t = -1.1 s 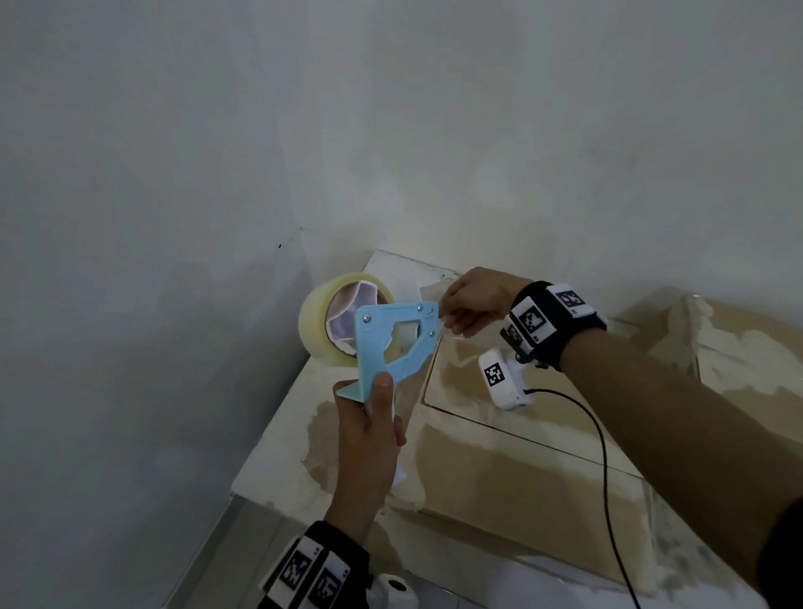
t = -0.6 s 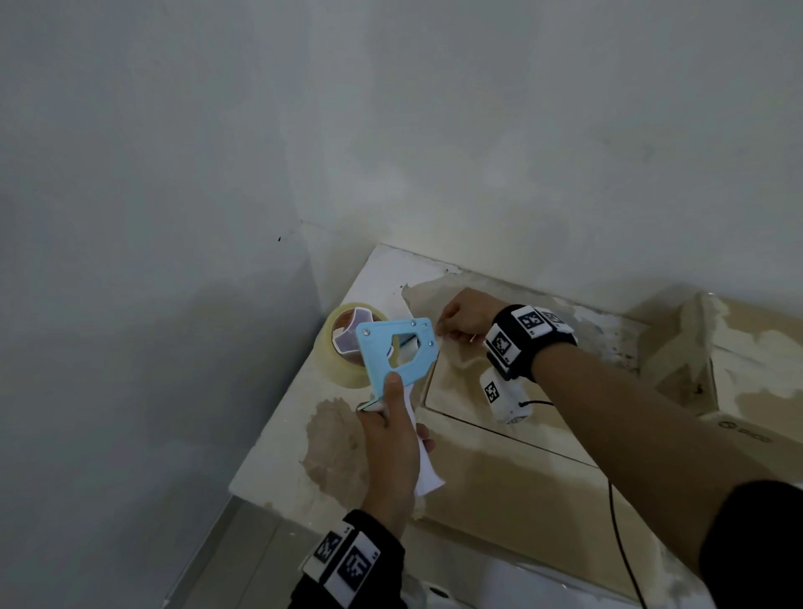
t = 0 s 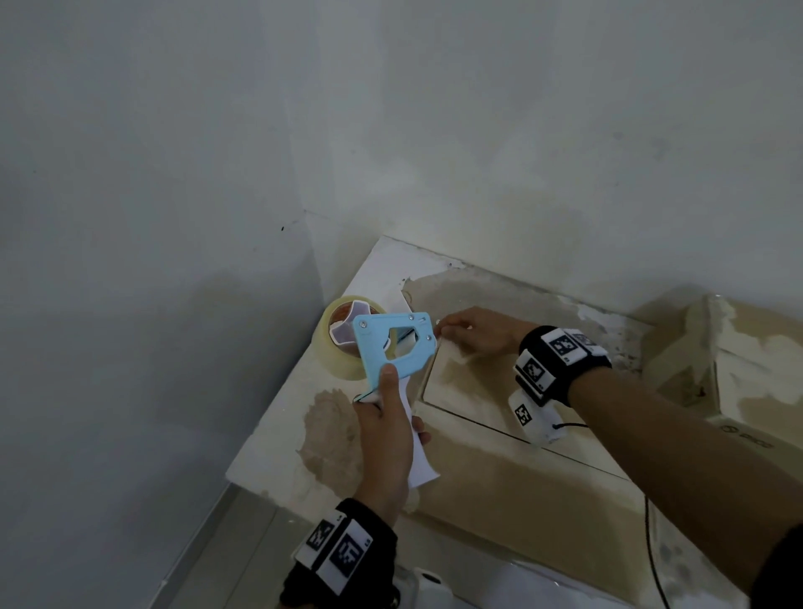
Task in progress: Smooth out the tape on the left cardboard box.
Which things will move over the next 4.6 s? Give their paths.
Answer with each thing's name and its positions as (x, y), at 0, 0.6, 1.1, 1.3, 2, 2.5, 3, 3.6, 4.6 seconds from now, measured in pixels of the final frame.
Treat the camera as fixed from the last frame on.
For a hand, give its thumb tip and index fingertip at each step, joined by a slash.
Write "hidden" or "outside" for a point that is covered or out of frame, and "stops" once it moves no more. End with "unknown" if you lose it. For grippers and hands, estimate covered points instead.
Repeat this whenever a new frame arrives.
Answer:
blue tape dispenser with tape roll: (378, 352) (380, 354) (376, 365) (353, 403) (283, 584) (316, 561) (273, 591) (309, 463) (301, 451)
left hand: (388, 365)/(399, 373) (390, 365)/(398, 370) (382, 373)/(398, 384) (362, 412)/(382, 428) outside outside/(333, 597) outside (311, 488)/(367, 497) (301, 481)/(340, 464)
right hand: (444, 329)/(435, 337) (451, 328)/(436, 334) (455, 330)/(436, 341) (456, 329)/(438, 340) (456, 330)/(439, 338) (456, 329)/(437, 340) (456, 331)/(439, 340) (445, 344)/(437, 347) (380, 506)/(376, 480)

